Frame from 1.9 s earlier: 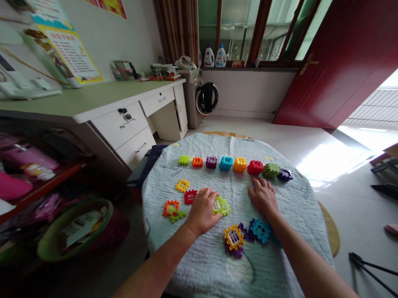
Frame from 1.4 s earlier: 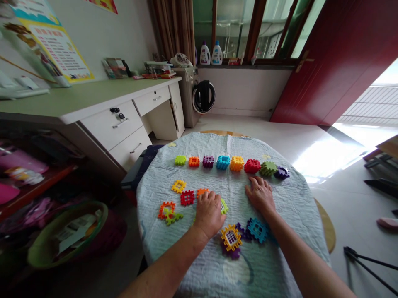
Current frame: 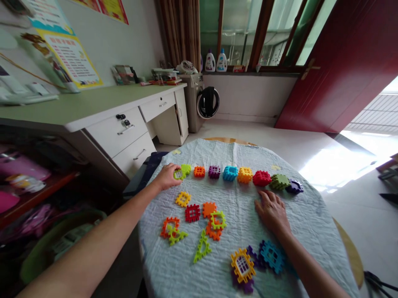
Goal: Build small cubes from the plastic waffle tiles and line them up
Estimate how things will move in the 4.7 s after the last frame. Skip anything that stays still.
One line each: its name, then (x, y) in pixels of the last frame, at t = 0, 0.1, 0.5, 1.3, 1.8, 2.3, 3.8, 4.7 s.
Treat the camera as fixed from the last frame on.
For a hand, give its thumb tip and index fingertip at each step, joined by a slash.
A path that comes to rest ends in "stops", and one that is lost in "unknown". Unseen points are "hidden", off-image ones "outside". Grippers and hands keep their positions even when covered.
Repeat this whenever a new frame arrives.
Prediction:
lime tile with white window: (179, 174) (181, 170) (186, 166) stops
blue square frame tile: hidden hidden hidden hidden hidden hidden (259, 214) (243, 208)
left hand: (179, 180)/(180, 171) (181, 177)/(183, 167) (181, 172)/(188, 164) (198, 203)/(207, 183) (238, 269)/(240, 238) (249, 255)/(254, 249) (188, 207)/(185, 199) (184, 207)/(184, 202)
right hand: (257, 200)/(259, 193) (257, 200)/(259, 193) (257, 200)/(258, 193) (257, 200)/(258, 193) (257, 200)/(258, 192) (257, 200)/(258, 191) (257, 219)/(257, 208) (263, 217)/(259, 211)

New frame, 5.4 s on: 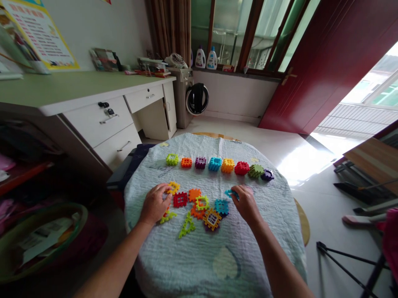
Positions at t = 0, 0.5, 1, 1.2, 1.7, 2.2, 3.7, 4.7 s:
blue square frame tile: (231, 194) (232, 205) (234, 211) (234, 211) (236, 213) (240, 206) (222, 206) (221, 201)
right hand: (232, 193)/(229, 194) (239, 217)/(230, 202) (240, 210)/(240, 199) (240, 210)/(243, 206) (243, 224)/(231, 203) (240, 212)/(239, 198) (223, 214)/(222, 205) (223, 204)/(220, 204)

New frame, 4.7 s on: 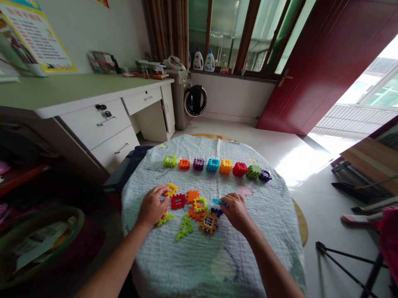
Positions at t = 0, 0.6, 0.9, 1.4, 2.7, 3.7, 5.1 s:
blue square frame tile: (220, 202) (216, 195) (216, 195) hidden (216, 198) hidden hidden
blue window tile: hidden (233, 202) (233, 201) (216, 193) (217, 195) (215, 160) (214, 161)
right hand: (221, 205)/(218, 205) (230, 208)/(232, 192) (230, 206)/(230, 196) (217, 201)/(213, 188) (218, 204)/(216, 192) (218, 165)/(218, 152) (231, 193)/(230, 188)

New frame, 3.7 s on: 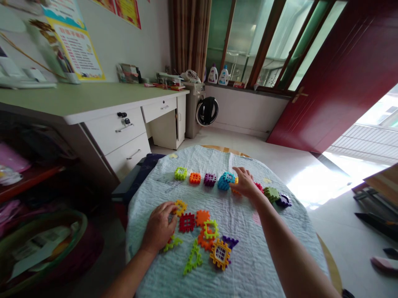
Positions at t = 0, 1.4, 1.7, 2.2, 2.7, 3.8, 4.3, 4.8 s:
lime square frame tile: (211, 229) (211, 229) (211, 229) (211, 229) (211, 229) (211, 229) (221, 231) (234, 219)
yellow square frame tile: (180, 208) (180, 208) (191, 212) (199, 216) (199, 216) (240, 183) stops
red window tile: (187, 222) (187, 222) (192, 231) (192, 236) stops
lime triangle tile: (172, 243) (172, 243) (182, 240) (178, 240) stops
left hand: (175, 215)/(178, 209) (176, 216)/(180, 208) (189, 215)/(196, 210) (180, 202)/(183, 198) (177, 204)/(180, 200) stops
right hand: (232, 184)/(231, 169) (244, 218)/(243, 211) (244, 218)/(243, 211) (245, 219)/(243, 211) (201, 224)/(199, 209) (246, 186)/(241, 175) (219, 237)/(220, 223) (233, 225)/(229, 210)

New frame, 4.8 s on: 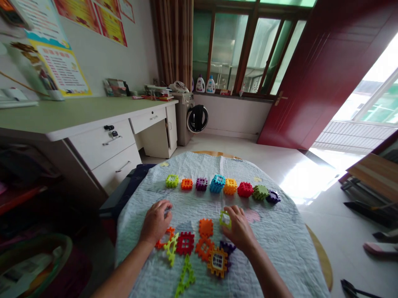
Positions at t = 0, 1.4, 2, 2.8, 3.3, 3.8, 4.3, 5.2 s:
lime square frame tile: (226, 219) (220, 214) (221, 216) (189, 191) (173, 178) stops
left hand: (167, 212)/(171, 209) (184, 210)/(187, 205) (222, 224)/(220, 213) (188, 198)/(192, 188) (168, 183)/(174, 174) (171, 186)/(178, 175) (194, 263)/(204, 249) (206, 235)/(204, 220)
right hand: (227, 227)/(222, 212) (229, 218)/(226, 210) (231, 217)/(231, 209) (229, 219)/(231, 211) stops

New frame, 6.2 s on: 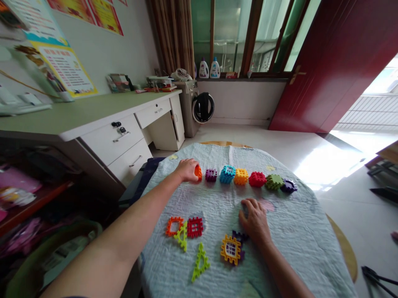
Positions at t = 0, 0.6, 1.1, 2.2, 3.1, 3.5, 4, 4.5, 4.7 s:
red window tile: (195, 227) (195, 227) (196, 227) (226, 225) (255, 196) (261, 174) (258, 176) stops
orange square frame tile: (175, 226) (175, 226) (175, 226) (175, 226) (175, 226) (175, 226) (175, 226) (175, 226) (192, 226)
left hand: (197, 179)/(198, 170) (197, 178)/(199, 170) (195, 233)/(197, 218) (198, 232)/(198, 213) (193, 211)/(196, 207) (195, 211)/(197, 210) (193, 211)/(196, 211) (189, 213)/(193, 211) (191, 222)/(194, 216)
right hand: (242, 210)/(240, 204) (242, 210)/(241, 204) (242, 210)/(241, 204) (241, 209)/(240, 204) (254, 204)/(249, 189) (264, 179)/(257, 170) (258, 184)/(254, 173) (245, 208)/(245, 202) (245, 208)/(246, 202)

